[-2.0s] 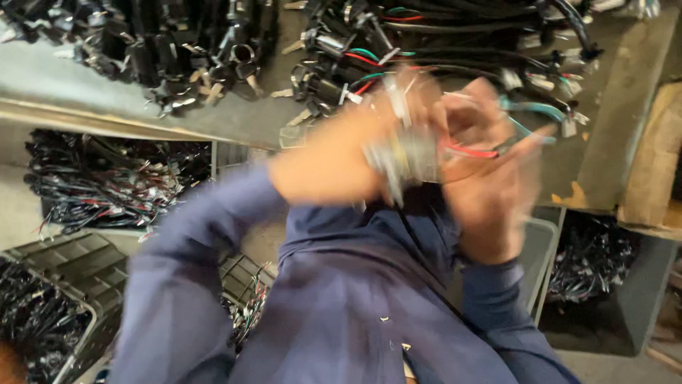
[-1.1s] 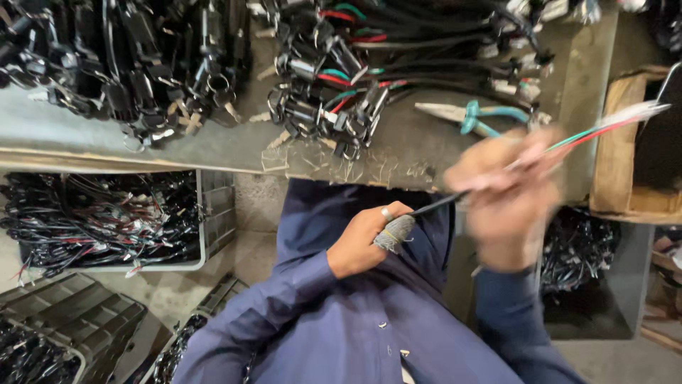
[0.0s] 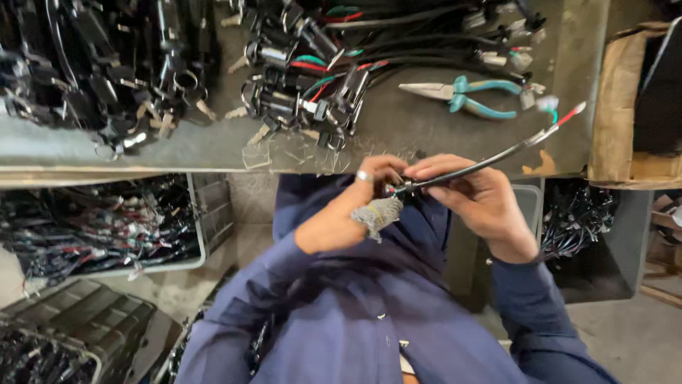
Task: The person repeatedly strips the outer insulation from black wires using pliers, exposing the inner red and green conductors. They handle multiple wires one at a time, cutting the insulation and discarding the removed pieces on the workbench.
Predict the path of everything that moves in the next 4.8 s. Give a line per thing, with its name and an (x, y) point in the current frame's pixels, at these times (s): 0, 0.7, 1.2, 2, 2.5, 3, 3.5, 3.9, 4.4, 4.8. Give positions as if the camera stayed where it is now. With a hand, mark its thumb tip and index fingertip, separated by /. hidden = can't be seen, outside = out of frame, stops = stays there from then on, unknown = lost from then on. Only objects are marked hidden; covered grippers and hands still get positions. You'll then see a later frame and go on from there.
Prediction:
teal-handled needle-nose pliers: (459, 94) (459, 94) (459, 94) (459, 94) (459, 94) (483, 158) (425, 216) (422, 207) (413, 208) (403, 209)
black key switch with cable: (439, 179) (436, 189) (435, 186) (413, 168) (441, 197) (399, 145) (420, 197) (387, 163) stops
left hand: (396, 208)/(402, 168) (390, 219)/(400, 177) (389, 212)/(398, 180) (387, 202)/(388, 167) (405, 195)/(412, 179) (378, 174)/(382, 167) (392, 217)/(403, 196) (380, 220)/(389, 177) (382, 211)/(380, 201) (359, 217)/(357, 187)
right hand: (431, 195)/(422, 179) (407, 198)/(412, 187) (411, 196)/(415, 192) (384, 227)/(384, 195) (405, 216)/(400, 201) (467, 160)/(491, 155) (433, 224)/(421, 193) (436, 226)/(420, 185) (426, 225)/(412, 198) (413, 218)/(407, 202)

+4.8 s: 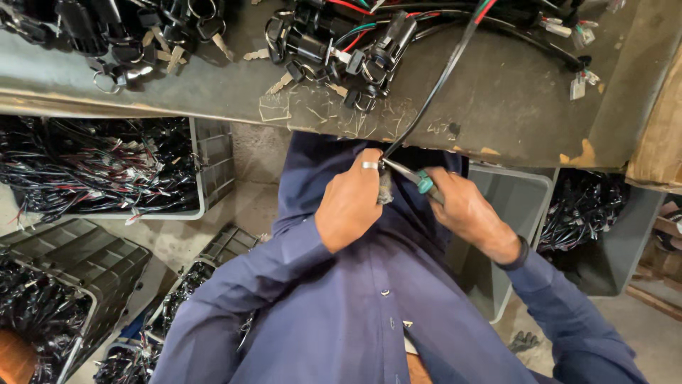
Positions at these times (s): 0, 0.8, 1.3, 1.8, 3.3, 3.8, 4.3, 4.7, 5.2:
teal-handled needle-nose pliers: (423, 182) (420, 178) (482, 106) (521, 66) stops
black key switch with cable: hidden hidden outside hidden (523, 195) (495, 172) (503, 182) (548, 157) (532, 178)
left hand: (374, 187)/(376, 155) (373, 193)/(374, 155) (329, 8)/outside unknown
right hand: (430, 194)/(426, 177) (413, 193)/(418, 173) (476, 137)/(496, 94) (410, 156)/(410, 144) outside/(664, 177) (644, 100)/(567, 141) outside/(650, 149) (628, 156)/(546, 170) outside/(668, 119)

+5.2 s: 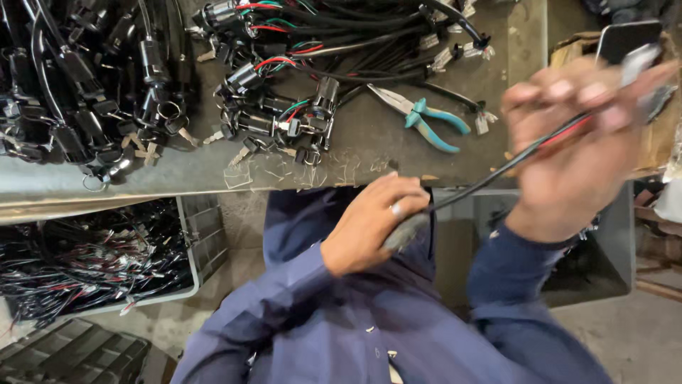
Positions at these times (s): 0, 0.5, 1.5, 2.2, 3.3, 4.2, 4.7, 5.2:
teal-handled needle-nose pliers: (416, 113) (416, 113) (416, 113) (416, 113) (399, 228) (401, 206) (397, 215) (385, 223)
black key switch with cable: (466, 192) (421, 178) (423, 191) (406, 177) (398, 177) (376, 168) (375, 169) (370, 174)
left hand: (417, 224)/(422, 205) (385, 217)/(375, 176) (379, 225)/(389, 192) (385, 206)/(386, 175) (349, 182)/(372, 182) (361, 216)/(360, 196) (358, 221)/(350, 201) (341, 227)/(339, 199)
right hand: (575, 105)/(553, 124) (424, 178)/(415, 174) (391, 201)/(400, 157) (385, 225)/(383, 198) (401, 249)/(401, 215) (416, 225)/(402, 194) (406, 224)/(394, 205) (385, 240)/(386, 219)

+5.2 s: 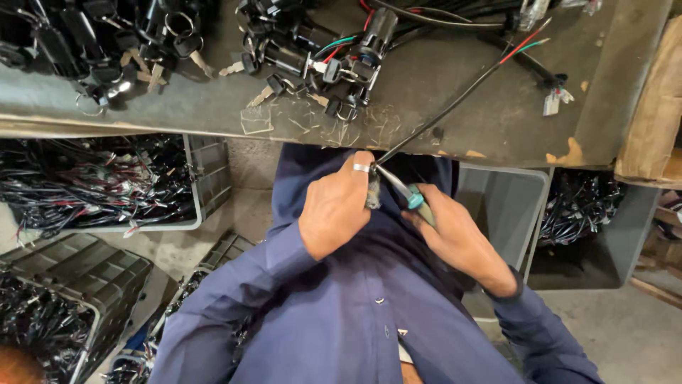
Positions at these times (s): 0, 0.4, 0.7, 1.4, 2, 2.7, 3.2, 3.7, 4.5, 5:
teal-handled needle-nose pliers: (413, 197) (412, 205) (411, 196) (424, 199) (475, 84) (514, 37) stops
black key switch with cable: (408, 141) (418, 149) (433, 172) (373, 103) hidden hidden hidden hidden hidden hidden
black key switch with cable: outside outside outside outside outside (478, 199) (482, 181) (464, 166) (477, 184) (442, 138)
left hand: (365, 194)/(368, 163) (383, 200)/(386, 175) (402, 226)/(415, 188) (329, 174)/(317, 136) (276, 4)/outside (440, 217)/(445, 197) (418, 208)/(429, 190) (417, 198)/(420, 158) (411, 208)/(440, 174) (402, 165)/(407, 139)
right hand: (408, 216)/(414, 193) (404, 206)/(404, 184) (394, 202)/(384, 183) (414, 207)/(422, 188) (488, 134)/(484, 97) outside/(620, 126) outside (454, 179)/(455, 168) (437, 185)/(444, 179) (419, 194)/(415, 163)

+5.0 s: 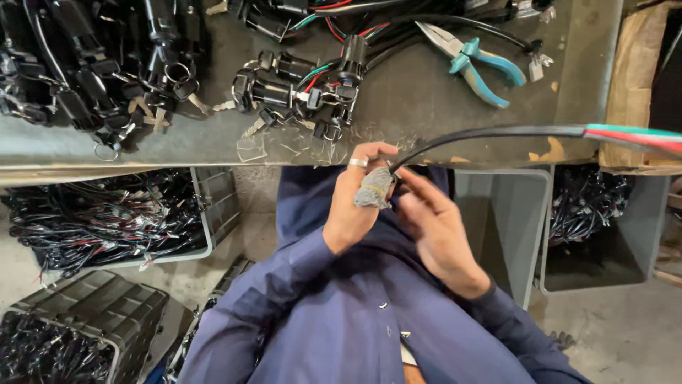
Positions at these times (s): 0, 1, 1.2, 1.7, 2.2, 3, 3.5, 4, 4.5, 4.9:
teal-handled needle-nose pliers: (465, 57) (460, 51) (485, 108) (418, 201) (410, 196) (402, 190) (393, 199) (401, 197) (399, 200) (392, 207)
black key switch with cable: (424, 147) (401, 120) (389, 119) (427, 191) (413, 185) (383, 146) (400, 172) (385, 148) (387, 149) (394, 154)
left hand: (388, 176)/(390, 151) (379, 169)/(371, 153) (364, 161)/(358, 149) (383, 212)/(393, 178) (374, 219)/(379, 179) (368, 194)/(366, 187) (360, 213)/(358, 190) (364, 203)/(359, 177) (348, 204)/(348, 170) (358, 206)/(357, 170)
right hand: (408, 202)/(402, 173) (447, 92)/(486, 62) (466, 119)/(494, 105) (419, 210)/(409, 188) (417, 205)/(404, 179) (415, 204)/(405, 181) (403, 207)/(399, 191) (415, 212)/(403, 189) (401, 212)/(404, 196) (391, 213)/(394, 198)

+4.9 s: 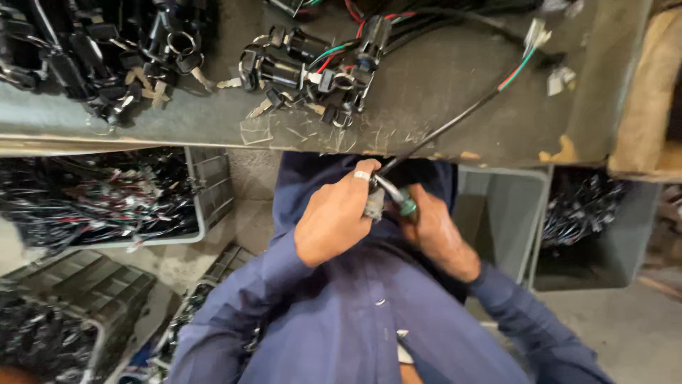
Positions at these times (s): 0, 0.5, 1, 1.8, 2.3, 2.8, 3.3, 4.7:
teal-handled needle-nose pliers: (405, 203) (424, 208) (481, 179) (507, 56) stops
black key switch with cable: (413, 148) (443, 183) outside hidden hidden hidden hidden hidden
black key switch with cable: (424, 12) (424, 12) (424, 12) (500, 160) (515, 195) (469, 165) (456, 167) (450, 158)
left hand: (373, 198)/(374, 162) (407, 244)/(424, 203) (220, 68)/outside (456, 223)/(461, 201) (439, 226)/(464, 205) (419, 201)/(423, 185) (409, 191)/(416, 154) (427, 191)/(428, 150)
right hand: (401, 209)/(405, 194) (400, 209)/(396, 193) (462, 177)/(466, 155) (626, 52)/(567, 59) (641, 158)/(589, 166) (511, 181)/(472, 147) (426, 167)/(437, 161) (425, 190)/(421, 176)

